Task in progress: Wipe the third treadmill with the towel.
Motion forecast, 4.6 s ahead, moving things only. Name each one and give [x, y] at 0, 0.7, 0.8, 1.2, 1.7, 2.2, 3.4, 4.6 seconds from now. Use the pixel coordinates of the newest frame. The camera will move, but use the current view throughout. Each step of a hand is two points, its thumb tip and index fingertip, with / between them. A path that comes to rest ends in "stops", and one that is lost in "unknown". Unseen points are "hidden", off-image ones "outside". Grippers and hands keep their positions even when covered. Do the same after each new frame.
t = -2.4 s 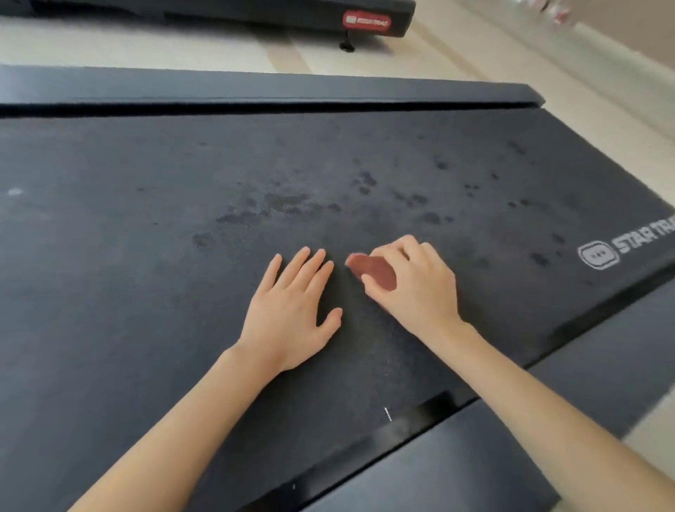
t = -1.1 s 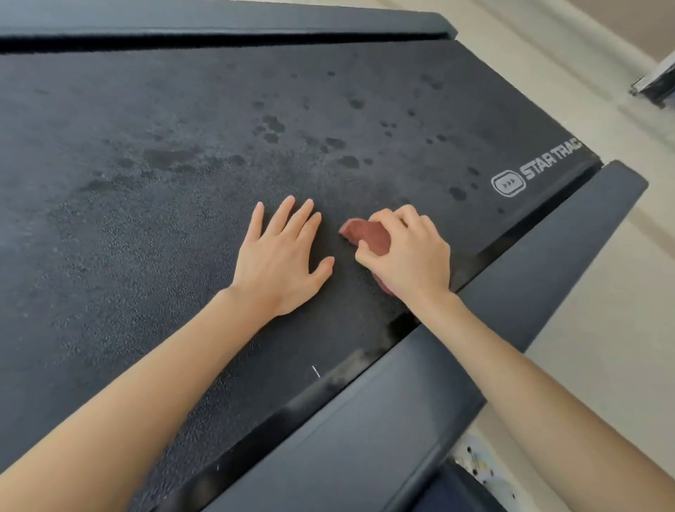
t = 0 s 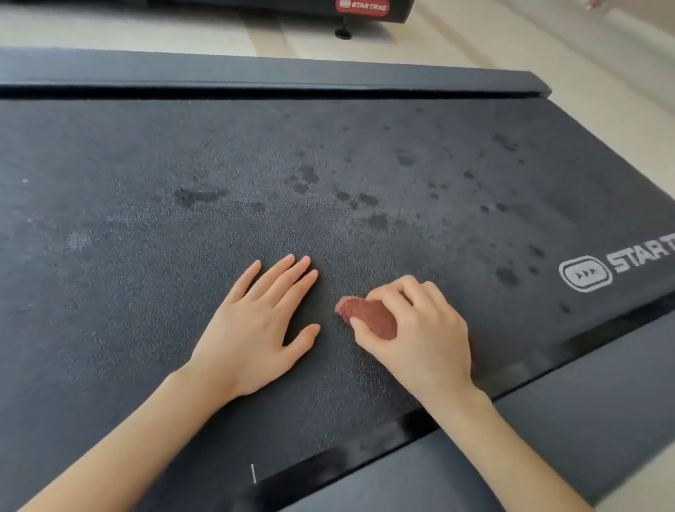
reddish-brown towel: [374, 318] [406, 346] [431, 342] [512, 247] [419, 324] [539, 268] [424, 201] [506, 277]
left hand: [319, 322]/[314, 270] [346, 310]/[342, 256] [382, 311]/[380, 258] [397, 325]/[392, 274] [393, 322]/[393, 269] [440, 309]/[433, 262] [440, 305]/[421, 260] [476, 293]/[453, 244]
right hand: [357, 315]/[372, 306] [392, 345]/[401, 329] [418, 342]/[426, 328] [499, 243]/[517, 234] [407, 325]/[428, 310] [524, 265]/[539, 255] [418, 203]/[425, 189] [496, 283]/[510, 269]

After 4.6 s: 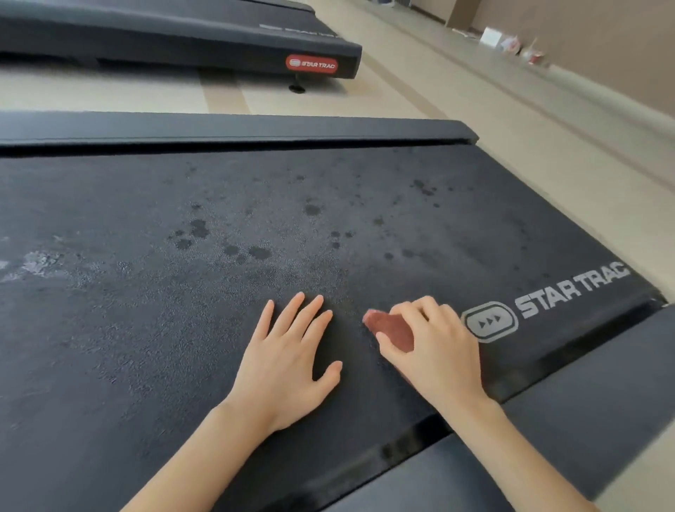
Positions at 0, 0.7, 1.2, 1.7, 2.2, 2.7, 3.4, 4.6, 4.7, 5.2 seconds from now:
reddish-brown towel: [393, 330] [400, 240] [427, 343] [438, 228] [478, 338] [488, 243] [521, 240] [532, 271] [551, 298] [544, 236]
left hand: [343, 355]/[333, 298] [381, 342]/[372, 296] [403, 332]/[391, 285] [418, 329]/[405, 290] [452, 328]/[431, 291] [479, 321]/[456, 289] [511, 295]/[492, 265] [519, 295]/[498, 265] [527, 295]/[511, 264] [544, 293]/[519, 269]
right hand: [383, 338]/[398, 321] [391, 242]/[403, 231] [414, 348]/[430, 336] [429, 229]/[439, 219] [477, 348]/[479, 331] [484, 244]/[494, 232] [514, 242]/[525, 231] [526, 275]/[535, 260] [544, 306]/[555, 288] [539, 239]/[553, 230]

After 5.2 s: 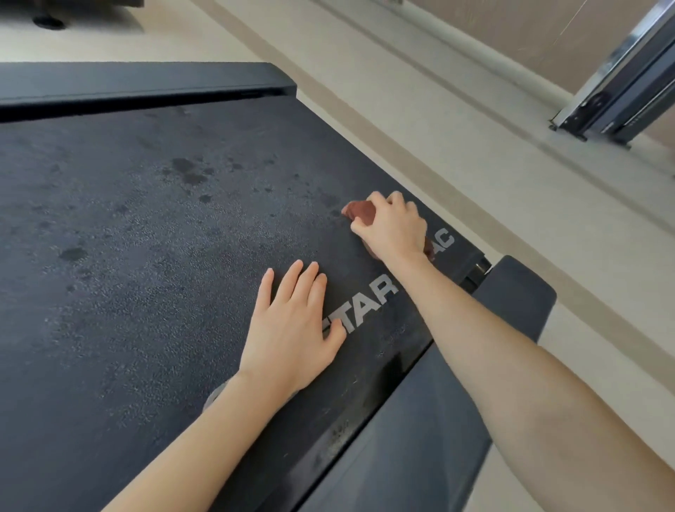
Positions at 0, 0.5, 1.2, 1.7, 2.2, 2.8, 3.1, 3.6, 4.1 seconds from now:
reddish-brown towel: [363, 213] [371, 286] [394, 199] [393, 253] [334, 182] [324, 189] [371, 241] [463, 253] outside
left hand: [341, 314]/[321, 275] [363, 293]/[344, 261] [372, 289]/[348, 260] [365, 290]/[339, 253] [355, 277]/[315, 243] [345, 291]/[312, 259] [350, 285]/[314, 257] [415, 261]/[394, 239] outside/[620, 73]
right hand: [356, 220]/[372, 203] [362, 295]/[374, 271] [391, 203]/[393, 188] [390, 256]/[388, 244] [329, 189]/[329, 176] [322, 194]/[323, 181] [371, 250]/[375, 232] [459, 257]/[455, 240] outside

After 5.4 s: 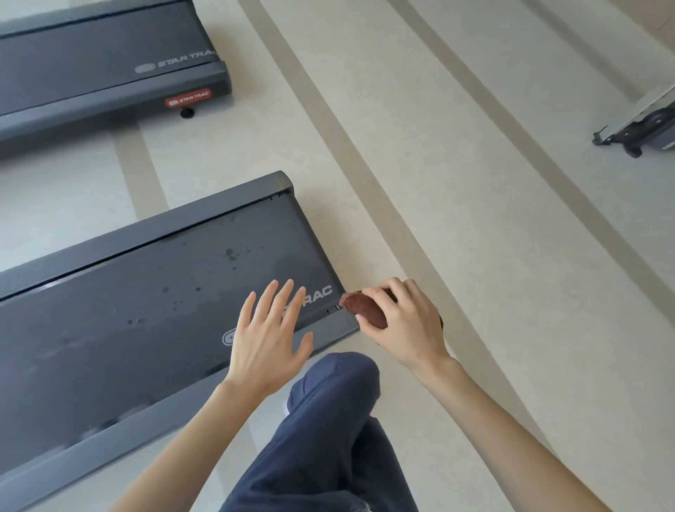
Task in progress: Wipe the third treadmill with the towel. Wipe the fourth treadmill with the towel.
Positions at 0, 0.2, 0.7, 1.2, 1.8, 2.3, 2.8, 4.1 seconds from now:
reddish-brown towel: [366, 309] [363, 286] [378, 203] [392, 123] [402, 45] [380, 1] outside outside
left hand: [306, 333]/[295, 298] [304, 322]/[290, 292] [335, 243]/[314, 227] [367, 164]/[340, 159] [399, 81]/[366, 87] [384, 39]/[355, 52] outside/[290, 13] [261, 1]/[264, 27]
right hand: [363, 312]/[369, 293] [359, 290]/[362, 271] [376, 208]/[374, 191] [391, 128]/[387, 114] [403, 50]/[395, 38] [382, 6]/outside outside outside

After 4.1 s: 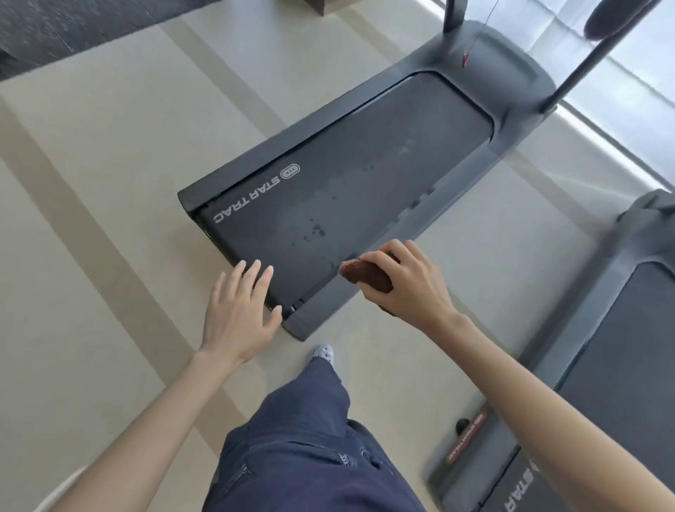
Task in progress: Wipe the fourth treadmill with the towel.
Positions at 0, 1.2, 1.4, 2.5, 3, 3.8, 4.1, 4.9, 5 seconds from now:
reddish-brown towel: [369, 274] [337, 212] [321, 236] [261, 261] [272, 271] [298, 259] [267, 228] [285, 210] [285, 209]
left hand: [276, 306]/[264, 273] [319, 247]/[290, 237] [307, 262]/[287, 256] [294, 302]/[277, 300] [295, 302]/[277, 301] [295, 277]/[281, 271] [295, 276]/[281, 270] [303, 263]/[290, 257] [303, 262]/[290, 256]
right hand: [364, 277]/[365, 261] [339, 215]/[326, 207] [322, 238]/[313, 232] [260, 263]/[258, 253] [272, 273]/[269, 265] [296, 261]/[294, 256] [267, 230]/[266, 220] [285, 214]/[285, 204] [285, 212]/[285, 203]

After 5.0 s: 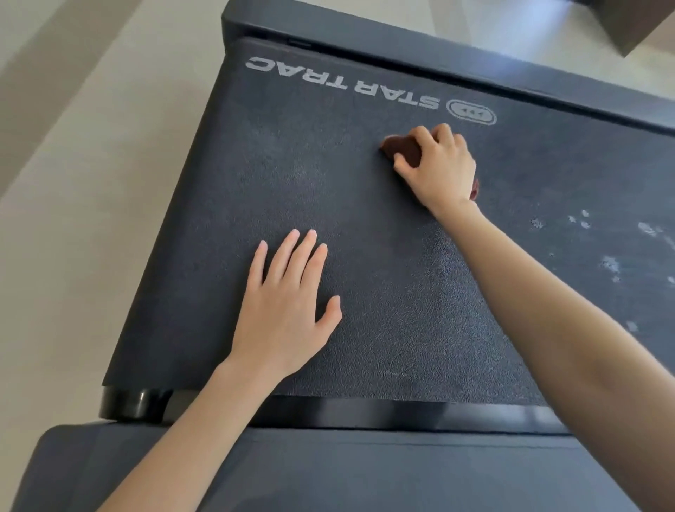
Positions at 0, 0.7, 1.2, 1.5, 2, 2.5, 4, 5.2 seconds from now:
reddish-brown towel: [405, 151] [448, 236] [458, 342] [478, 305] [529, 254] [540, 256] [611, 336] [623, 291]
left hand: [335, 294]/[318, 247] [385, 295]/[371, 250] [391, 296]/[379, 250] [429, 311]/[419, 265] [458, 298]/[453, 252] [485, 304]/[465, 266] [570, 310]/[554, 265] [568, 311]/[539, 269]
right hand: [399, 154]/[417, 139] [439, 237]/[452, 223] [455, 343]/[465, 321] [470, 306]/[480, 289] [523, 257]/[542, 247] [534, 257]/[545, 245] [613, 339]/[618, 323] [616, 290]/[626, 282]

